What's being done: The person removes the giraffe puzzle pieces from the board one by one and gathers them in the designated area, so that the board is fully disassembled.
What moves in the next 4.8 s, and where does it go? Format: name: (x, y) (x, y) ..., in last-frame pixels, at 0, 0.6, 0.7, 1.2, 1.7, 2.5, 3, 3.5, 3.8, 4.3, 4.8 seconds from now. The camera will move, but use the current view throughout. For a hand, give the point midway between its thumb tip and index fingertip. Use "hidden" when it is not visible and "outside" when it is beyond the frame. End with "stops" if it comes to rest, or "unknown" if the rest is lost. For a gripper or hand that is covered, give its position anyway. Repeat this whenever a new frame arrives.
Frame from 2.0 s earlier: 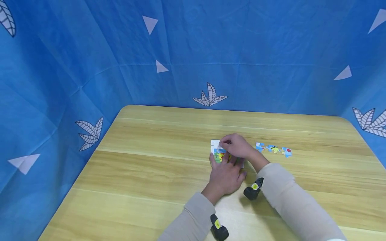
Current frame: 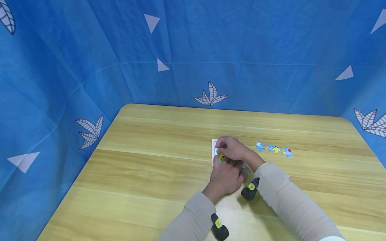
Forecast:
blue, green and yellow puzzle piece: (219, 152) (219, 152) (219, 152) (218, 152) (218, 152) (227, 147) (249, 149) (259, 159) stops
right hand: (218, 149) (218, 149) (218, 149) (219, 150) (219, 149) (228, 142) (249, 143) (258, 153) stops

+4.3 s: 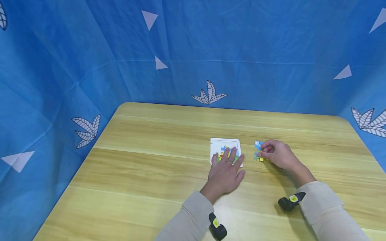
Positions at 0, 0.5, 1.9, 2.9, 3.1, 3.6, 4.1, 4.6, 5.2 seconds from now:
yellow giraffe body puzzle piece: (224, 151) (224, 151) (224, 151) (226, 152) (226, 152) (226, 151) (227, 152) (232, 149) (262, 153)
right hand: (260, 151) (259, 150) (232, 143) (227, 145) (227, 145) (227, 145) (228, 146) (232, 142) (263, 142)

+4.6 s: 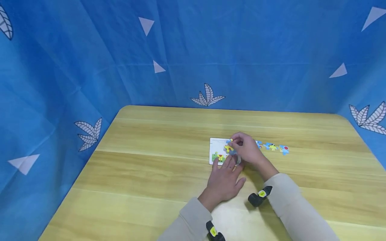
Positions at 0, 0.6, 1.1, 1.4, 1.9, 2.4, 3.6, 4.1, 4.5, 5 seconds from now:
yellow giraffe body puzzle piece: (229, 148) (258, 151) (272, 159) (270, 158) stops
right hand: (230, 141) (260, 141) (272, 153) (271, 153) (271, 154) (264, 146) (235, 149) stops

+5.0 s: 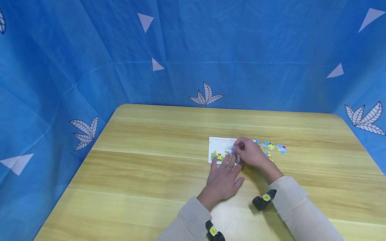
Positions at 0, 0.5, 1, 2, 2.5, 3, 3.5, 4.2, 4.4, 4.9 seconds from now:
light blue puzzle piece with yellow tab: (230, 150) (231, 150) (231, 150) (248, 144) (268, 150) (283, 161) stops
right hand: (234, 147) (234, 148) (234, 147) (250, 142) (270, 148) (283, 158) (284, 158) (277, 150) (269, 148) (240, 144)

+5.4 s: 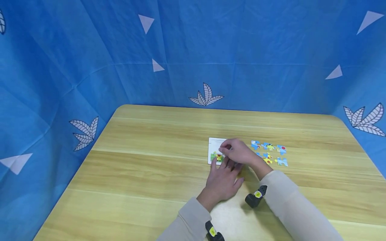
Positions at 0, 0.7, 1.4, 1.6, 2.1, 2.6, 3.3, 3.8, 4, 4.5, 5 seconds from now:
green corner puzzle piece: (214, 156) (214, 156) (214, 155) (214, 155) (215, 152) (229, 150) (252, 162) (258, 170) (257, 169) stops
right hand: (221, 149) (218, 152) (217, 151) (216, 150) (218, 147) (231, 143) (252, 155) (259, 164) (258, 164) (257, 164) (255, 159)

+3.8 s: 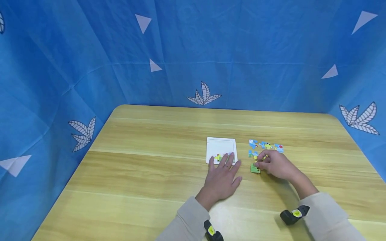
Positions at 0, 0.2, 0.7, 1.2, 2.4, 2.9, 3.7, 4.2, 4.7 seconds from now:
green and yellow giraffe legs puzzle piece: (220, 158) (220, 158) (220, 158) (220, 158) (220, 158) (220, 158) (222, 157) (235, 147) (260, 162)
right hand: (256, 163) (255, 163) (254, 163) (253, 158) (220, 153) (220, 154) (222, 153) (234, 142) (256, 155)

